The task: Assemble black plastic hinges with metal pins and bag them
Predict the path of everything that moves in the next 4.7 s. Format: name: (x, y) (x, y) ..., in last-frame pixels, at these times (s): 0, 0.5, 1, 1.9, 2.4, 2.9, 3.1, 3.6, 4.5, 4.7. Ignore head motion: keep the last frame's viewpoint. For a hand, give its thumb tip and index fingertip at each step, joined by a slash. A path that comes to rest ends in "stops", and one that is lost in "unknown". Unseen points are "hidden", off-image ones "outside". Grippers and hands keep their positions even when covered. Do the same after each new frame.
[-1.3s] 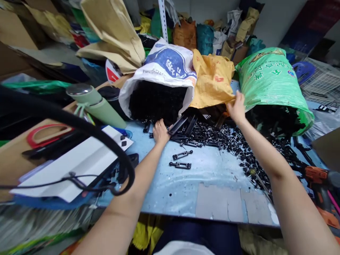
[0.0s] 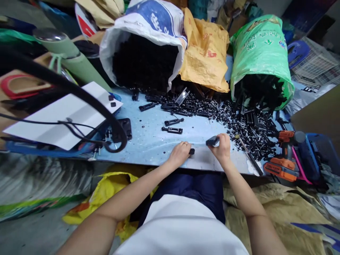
short black hinge link: (190, 151) (190, 153) (197, 149) (202, 149) hidden hidden hidden (188, 164) (191, 161) (191, 161)
black hinge channel: (212, 142) (203, 155) (207, 150) (207, 149) (202, 161) (204, 154) (200, 153) (193, 155) (202, 153) (202, 153)
long black hinge arm: hidden hidden hidden hidden hidden (247, 103) (240, 104) (210, 164) (218, 162) (220, 162)
left hand: (189, 153)/(189, 150) (190, 154)/(189, 152) (196, 152)/(200, 144) (202, 148)/(206, 140) (197, 155)/(206, 151) (195, 152)/(201, 148) (193, 153)/(199, 148) (206, 169)/(205, 155) (211, 119)/(211, 116) (207, 125)/(210, 124)
right hand: (206, 143)/(209, 139) (206, 156)/(198, 147) (202, 155)/(199, 140) (205, 151)/(203, 136) (221, 126)/(222, 121) (241, 106)/(245, 102) (236, 115)/(237, 112) (211, 167)/(215, 164) (219, 160)/(221, 157) (222, 129)/(221, 127)

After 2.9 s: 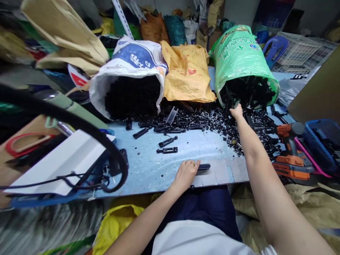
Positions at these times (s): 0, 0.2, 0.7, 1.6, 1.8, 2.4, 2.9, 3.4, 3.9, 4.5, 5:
black hinge channel: (202, 167) (198, 166) (189, 170) (198, 167) (198, 167) (198, 167) (198, 167) (203, 167) (206, 203) (198, 143) (187, 134)
long black hinge arm: (235, 105) (228, 107) (211, 176) (219, 172) (221, 172) (221, 172) (219, 172) (219, 170) (225, 206) (199, 147) (189, 137)
small metal pin: hidden hidden hidden hidden hidden (209, 151) (210, 164) hidden hidden hidden hidden
small metal pin: hidden hidden hidden hidden (203, 129) (184, 163) hidden hidden hidden hidden hidden
left hand: (191, 167)/(198, 161) (191, 169)/(196, 162) (206, 183)/(203, 167) (203, 128)/(202, 126) (200, 136)/(202, 134) (182, 164)/(185, 158) (184, 168)/(190, 163) (195, 177)/(199, 167) (198, 183)/(198, 188) (204, 148)/(198, 140) (136, 132)/(136, 130)
right hand: (230, 109)/(234, 104) (226, 119)/(227, 116) (212, 179)/(216, 174) (219, 170)/(221, 166) (215, 137)/(214, 134) (207, 150)/(210, 152) (209, 163)/(212, 166) (211, 175)/(212, 166) (226, 192)/(225, 192) (201, 115)/(197, 112) (192, 115)/(197, 110)

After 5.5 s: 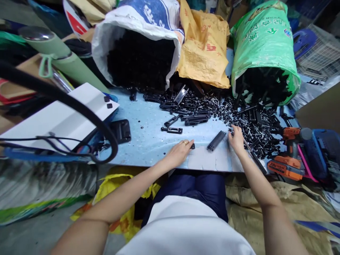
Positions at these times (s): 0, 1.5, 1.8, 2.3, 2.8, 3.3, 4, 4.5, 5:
short black hinge link: (191, 146) (199, 144) (202, 141) (191, 143) (189, 154) (187, 165) (191, 163) (194, 162) (194, 162)
black hinge channel: (216, 141) (210, 144) (207, 146) (202, 153) (204, 153) (192, 151) (193, 152) (203, 155) (203, 155)
long black hinge arm: hidden hidden hidden hidden hidden (212, 163) (215, 161) (224, 165) (224, 165)
left hand: (189, 148)/(194, 141) (202, 146)/(205, 138) (201, 143)/(205, 132) (194, 147)/(201, 138) (195, 151)/(202, 147) (203, 155)/(206, 150) (212, 163)/(209, 152) (219, 123)/(220, 123) (186, 145)/(188, 150)
right hand: (222, 131)/(225, 127) (204, 150)/(201, 135) (204, 145)/(202, 130) (209, 136)/(209, 127) (245, 106)/(255, 102) (215, 166)/(217, 162) (216, 164)/(220, 160) (228, 144)/(228, 142) (222, 141)/(222, 142)

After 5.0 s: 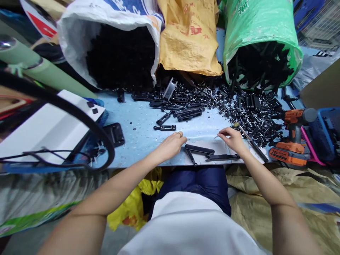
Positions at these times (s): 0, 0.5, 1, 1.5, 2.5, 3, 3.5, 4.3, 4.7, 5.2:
black hinge channel: (200, 149) (201, 150) (200, 150) (202, 151) (197, 150) (209, 176) (185, 120) stops
long black hinge arm: (222, 157) (222, 157) (222, 158) (221, 157) (215, 152) (222, 180) (187, 124) (183, 125) stops
short black hinge link: (141, 98) (141, 98) (141, 98) (141, 98) (141, 98) (141, 98) (141, 98) (137, 108) (152, 126) (170, 147)
black hinge channel: hidden hidden hidden hidden hidden hidden (188, 80) (205, 137) (202, 136) (198, 136)
small metal pin: (216, 137) (215, 149) hidden hidden hidden hidden hidden hidden hidden hidden
left hand: (179, 141)/(183, 146) (182, 145)/(186, 149) (184, 148)/(192, 145) (191, 153)/(196, 146) (200, 143)/(191, 148) (202, 184)/(213, 162) (183, 116)/(182, 108) (141, 106)/(141, 112) (190, 146)/(183, 142) (169, 149)/(172, 144)
right hand: (218, 133)/(218, 134) (215, 148)/(215, 150) (211, 154)/(209, 154) (213, 161)/(210, 151) (207, 159)/(215, 148) (218, 154)/(203, 146) (190, 85)/(191, 81) (213, 147)/(204, 138) (202, 140)/(199, 130) (194, 137)/(191, 129)

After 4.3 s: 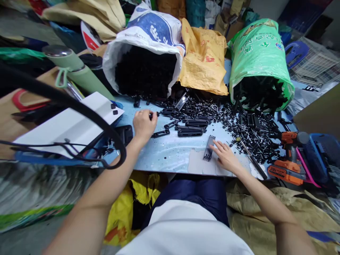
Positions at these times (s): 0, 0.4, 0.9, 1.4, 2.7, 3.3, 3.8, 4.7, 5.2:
short black hinge link: (152, 115) (163, 132) (176, 154) (193, 145) (195, 143) (192, 156) (189, 169) hidden hidden
black hinge channel: (209, 148) (207, 147) (203, 146) (202, 152) (203, 150) (193, 155) (193, 156) stops
long black hinge arm: hidden hidden hidden hidden (234, 106) (226, 143) (220, 149) (215, 163) (215, 161)
left hand: (157, 114)/(155, 119) (194, 155)/(187, 150) (176, 155)/(179, 151) (191, 148)/(194, 141) (201, 153)/(207, 153) (199, 157)/(202, 153) (200, 157)/(203, 154) (206, 170)/(204, 153) (206, 166)/(202, 156)
right hand: (216, 159)/(208, 149) (206, 150)/(204, 141) (201, 147)/(197, 139) (196, 148)/(193, 137) (231, 108)/(235, 106) (222, 141)/(219, 138) (218, 156)/(219, 155) (212, 165)/(215, 162) (217, 159)/(213, 159)

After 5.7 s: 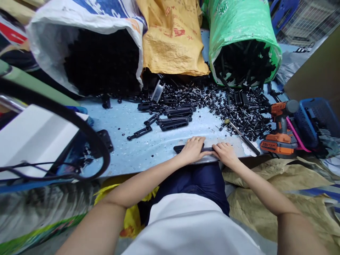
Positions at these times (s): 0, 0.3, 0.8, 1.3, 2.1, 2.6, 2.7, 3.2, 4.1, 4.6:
small hammer: (242, 137) (242, 137) (242, 137) (242, 137) (242, 137) (242, 137) (242, 137) (233, 130) (230, 133) (230, 133)
black hinge channel: (187, 148) (190, 147) (190, 147) (191, 146) (191, 147) (190, 142) (190, 141) (190, 142) (193, 140) (191, 201)
long black hinge arm: (211, 149) (217, 150) (217, 150) (211, 150) (212, 149) (214, 144) (213, 145) (213, 144) (209, 143) (203, 207)
small metal pin: hidden hidden (236, 114) (205, 143) hidden hidden hidden hidden hidden hidden
left hand: (209, 148)/(207, 138) (223, 128)/(223, 127) (184, 134)/(181, 138) (178, 145)/(177, 143) (199, 155)/(200, 146) (198, 146)/(200, 137) (198, 147)/(199, 138) (202, 156)/(199, 139) (198, 145)/(193, 137) (172, 188)/(192, 184)
right hand: (209, 151)/(212, 148) (239, 123)/(238, 121) (235, 115)/(235, 114) (206, 141)/(206, 142) (210, 142)/(210, 137) (229, 139)/(231, 133) (227, 137)/(230, 130) (234, 132)/(233, 136) (209, 146)/(219, 142) (207, 193)/(195, 178)

